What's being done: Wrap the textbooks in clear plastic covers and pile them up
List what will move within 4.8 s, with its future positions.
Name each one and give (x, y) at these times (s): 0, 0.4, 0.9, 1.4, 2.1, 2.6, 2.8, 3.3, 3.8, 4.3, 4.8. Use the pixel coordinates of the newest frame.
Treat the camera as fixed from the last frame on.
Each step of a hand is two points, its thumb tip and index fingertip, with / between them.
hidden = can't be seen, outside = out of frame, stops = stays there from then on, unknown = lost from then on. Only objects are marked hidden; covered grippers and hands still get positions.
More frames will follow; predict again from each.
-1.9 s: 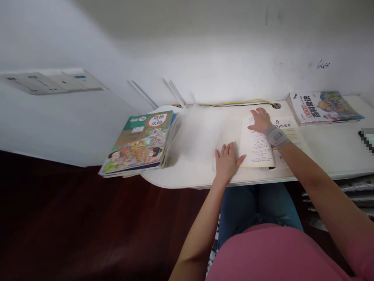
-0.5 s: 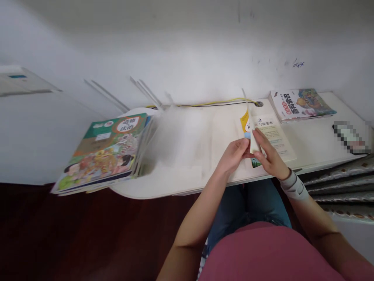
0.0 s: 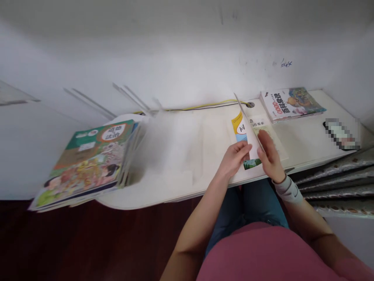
yellow and blue workbook: (257, 140) (255, 141) (252, 141) (247, 144) (249, 143) (249, 144) (249, 144) (246, 145) (242, 146) stops
clear plastic book cover: (245, 146) (245, 146) (239, 146) (236, 147) (237, 148) (237, 148) (238, 147) (235, 150) (240, 148) (240, 148) (243, 149)
left hand: (250, 145)/(247, 153) (236, 152)/(235, 159) (212, 157)/(202, 147) (217, 159)/(203, 148) stops
right hand: (261, 150)/(267, 128) (251, 148)/(252, 127) (226, 154)/(225, 141) (218, 143)/(216, 129) (223, 128)/(224, 119) (222, 129)/(224, 122) (222, 130)/(223, 122) (227, 146)/(225, 134) (251, 156)/(246, 148) (257, 157)/(255, 146) (256, 156)/(255, 146)

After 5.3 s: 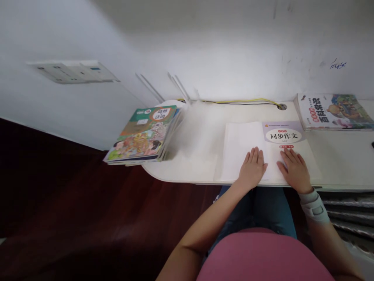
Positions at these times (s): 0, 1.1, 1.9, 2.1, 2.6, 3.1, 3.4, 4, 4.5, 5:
yellow and blue workbook: (266, 151) (267, 152) (270, 161) (270, 160) (269, 161) (263, 154) (263, 152) stops
clear plastic book cover: (264, 151) (256, 152) (270, 161) (270, 160) (269, 161) (263, 154) (263, 152) stops
left hand: (266, 164)/(261, 152) (225, 152)/(219, 126) (244, 134)/(239, 139) (243, 130)/(241, 135) (239, 133)/(242, 131) (233, 130)/(236, 125) (256, 136)/(250, 129) (257, 139)/(253, 129) (267, 139)/(265, 130) (263, 142)/(261, 129)
right hand: (279, 163)/(280, 152) (262, 180)/(256, 170) (302, 146)/(303, 147) (302, 135)/(305, 145) (294, 134)/(293, 137) (287, 130)/(285, 124) (285, 130)/(285, 124) (256, 135)/(258, 129) (280, 135)/(282, 128) (254, 132)/(251, 130)

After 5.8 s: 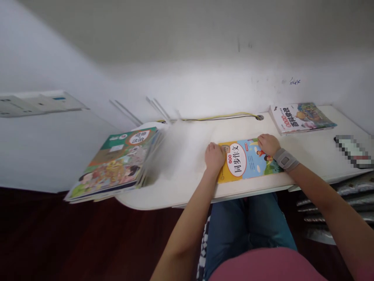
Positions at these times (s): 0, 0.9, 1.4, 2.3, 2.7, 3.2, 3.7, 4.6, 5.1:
yellow and blue workbook: (247, 159) (246, 155) (246, 153) (247, 160) (248, 160) (249, 163) (248, 164) (276, 111) (300, 113)
clear plastic book cover: (247, 159) (246, 155) (246, 153) (247, 160) (248, 160) (249, 163) (248, 164) (276, 111) (300, 113)
left hand: (221, 148)/(220, 147) (225, 143)/(221, 141) (221, 140)/(217, 145) (232, 147)/(238, 140) (229, 146)/(233, 144) (233, 148)/(224, 149) (220, 161)/(217, 166) (239, 122)/(239, 124) (276, 112)/(276, 113)
right hand: (259, 141)/(258, 142) (265, 137)/(262, 138) (264, 130)/(270, 136) (256, 143)/(249, 141) (265, 142)/(261, 140) (261, 154)/(263, 141) (261, 153)/(263, 140) (268, 145)/(265, 142) (267, 144)/(265, 142)

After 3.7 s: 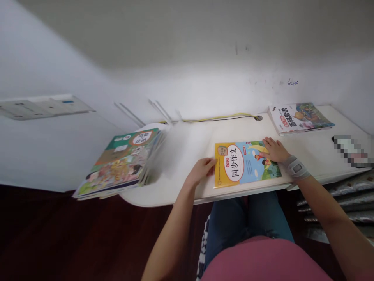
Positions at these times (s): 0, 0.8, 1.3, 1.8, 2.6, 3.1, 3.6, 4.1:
yellow and blue workbook: (246, 163) (272, 112) (297, 114) (297, 115) stops
clear plastic book cover: (246, 163) (272, 112) (297, 114) (297, 115) stops
clear plastic book cover: hidden hidden hidden hidden (184, 143) (218, 136) (230, 154) (231, 157)
left hand: (219, 160)/(216, 166) (237, 123)/(238, 124) (275, 112)/(275, 113) unknown
right hand: (259, 153)/(262, 140) (267, 145)/(263, 142) (265, 144)/(264, 142) (266, 144)/(263, 141) (269, 145)/(266, 142) (232, 170)/(245, 149) (280, 169)/(271, 162) (273, 176)/(270, 169)

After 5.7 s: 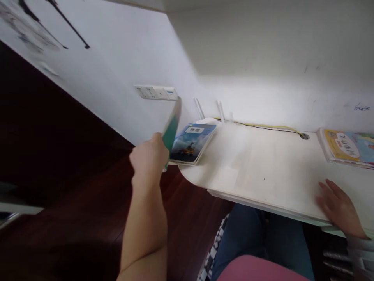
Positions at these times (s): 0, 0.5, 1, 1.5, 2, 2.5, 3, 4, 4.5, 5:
clear plastic book cover: (275, 172) (275, 172) (275, 172) (275, 172) (275, 172) (275, 172) (263, 143) (270, 131) (269, 154) (274, 162)
green illustrated textbook: (171, 133) (278, 157) (275, 171) (261, 163) stops
left hand: (162, 145)/(162, 142) (254, 161)/(256, 158) (253, 173)/(253, 167) (241, 169)/(241, 162) (239, 181)/(243, 172) (236, 172)/(241, 164) (241, 159)/(242, 152) (237, 157)/(238, 150) (241, 161)/(242, 154) (244, 155)/(239, 157)

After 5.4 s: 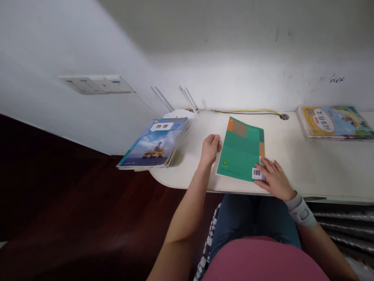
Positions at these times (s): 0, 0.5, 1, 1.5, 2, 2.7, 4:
clear plastic book cover: (249, 154) (249, 155) (249, 155) (249, 155) (248, 157) (245, 155) (265, 156)
green illustrated textbook: (242, 151) (243, 154) (243, 153) (243, 154) (243, 156) (240, 154) (251, 154)
left hand: (220, 136)/(221, 142) (219, 141)/(221, 136) (230, 131)/(227, 132) (218, 145)/(218, 130) (216, 146)/(219, 133) (214, 171)/(220, 160) (276, 177)/(284, 170)
right hand: (257, 181)/(255, 166) (257, 180)/(256, 166) (257, 181)/(256, 166) (256, 182)/(256, 166) (261, 181)/(255, 168) (242, 181)/(244, 169) (288, 184)/(289, 171)

